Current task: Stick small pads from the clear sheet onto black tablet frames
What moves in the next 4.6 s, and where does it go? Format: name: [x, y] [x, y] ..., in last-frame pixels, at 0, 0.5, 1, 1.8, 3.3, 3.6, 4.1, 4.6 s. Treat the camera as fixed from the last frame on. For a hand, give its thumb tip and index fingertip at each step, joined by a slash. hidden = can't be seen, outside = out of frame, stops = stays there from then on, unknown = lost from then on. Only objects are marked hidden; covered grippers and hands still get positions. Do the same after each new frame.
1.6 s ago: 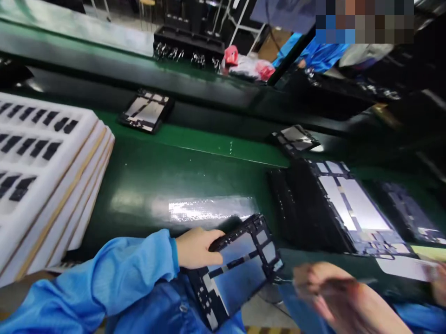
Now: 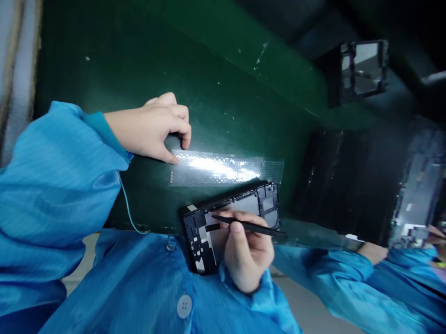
black tweezers: [249, 226] [243, 237] [204, 164] [264, 226] [210, 162] [307, 215] [290, 213] [201, 168]
left hand: [177, 161]/[182, 150] [179, 162]/[182, 149] [179, 164]/[182, 153] [187, 165]/[183, 151] [180, 163]/[182, 150] [193, 158]/[181, 149] [190, 157]/[181, 147] [181, 162]/[184, 151]
right hand: [237, 223]/[240, 219] [224, 227]/[227, 224] [183, 170]/[180, 165] [249, 220]/[250, 219] [194, 174]/[193, 170] [279, 201]/[282, 201] [265, 202]/[269, 202] [183, 176]/[180, 173]

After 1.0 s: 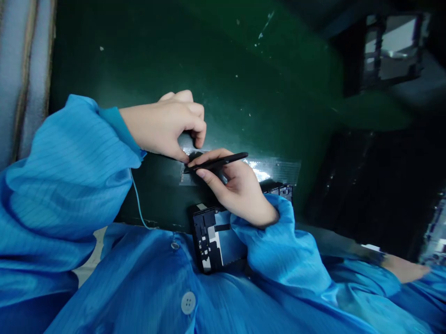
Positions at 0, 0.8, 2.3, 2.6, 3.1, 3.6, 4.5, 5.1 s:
black tweezers: [217, 162] [278, 230] [225, 161] [329, 221] [308, 218] [213, 166] [323, 217] [282, 191]
left hand: [190, 161]/[193, 150] [198, 162]/[193, 148] [190, 160]/[192, 147] [205, 156]/[192, 146] [202, 155]/[191, 143] [192, 159]/[195, 147] stops
right hand: [194, 167]/[191, 163] [261, 222]/[263, 221] [207, 173]/[205, 168] [297, 204]/[300, 204] [280, 205]/[284, 204] [195, 174]/[191, 171] [294, 202]/[297, 204] [252, 194]/[250, 189]

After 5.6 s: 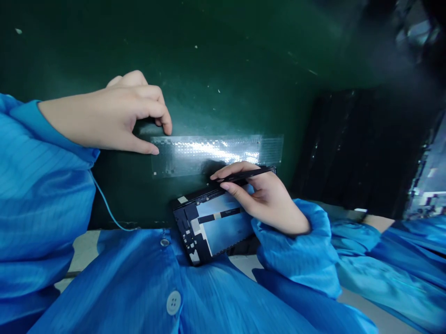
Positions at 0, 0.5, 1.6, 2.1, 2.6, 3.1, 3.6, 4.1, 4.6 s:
black tablet frame: [222, 217] [222, 217] [222, 217] [222, 217] [222, 217] [222, 217] [222, 217] [233, 211] [232, 209]
black tweezers: [240, 175] [238, 175] [299, 199] [297, 200] [332, 201] [183, 159] [188, 151] [324, 247] [311, 245]
right hand: [220, 182]/[215, 177] [218, 183]/[211, 179] [279, 187]/[280, 190] [270, 187]/[274, 188] [264, 184]/[267, 176] [163, 168]/[159, 164] [169, 166]/[168, 164] [311, 241]/[304, 236] [290, 235]/[291, 234]

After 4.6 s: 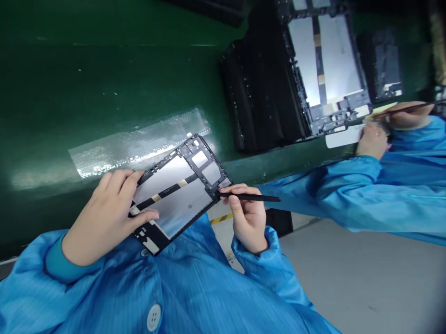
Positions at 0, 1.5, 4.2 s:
black tablet frame: [177, 191] outside outside
left hand: [159, 210]/[146, 173] outside [36, 88]/[35, 81]
right hand: [231, 195]/[232, 193] outside outside/[286, 21]

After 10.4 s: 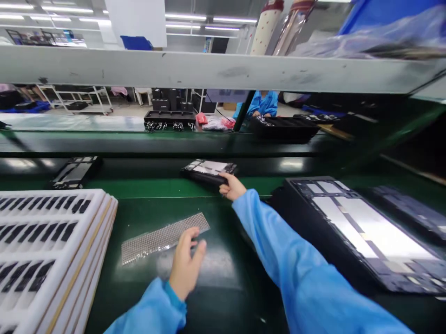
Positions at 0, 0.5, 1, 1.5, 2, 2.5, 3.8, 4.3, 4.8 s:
black tablet frame: [209, 172] [247, 307] [242, 321] stops
black tweezers: hidden outside [293, 308] [218, 226] [219, 227] [241, 260] [221, 237] [246, 277] [242, 291]
clear sheet full of small pads: [164, 238] [164, 238] [167, 246] [162, 260] [163, 252] stops
left hand: [201, 237]/[200, 227] [219, 267]/[218, 260] [204, 248]/[199, 235] [202, 249]/[203, 247] [205, 249]/[205, 249] [206, 249]/[205, 249] [204, 257]/[207, 259] stops
right hand: [211, 175]/[214, 176] outside [295, 309]/[279, 302] [210, 234]/[211, 231] [211, 236]/[211, 234] [227, 263]/[228, 260] [211, 246]/[212, 245] [233, 277]/[233, 273] [227, 289]/[224, 278]

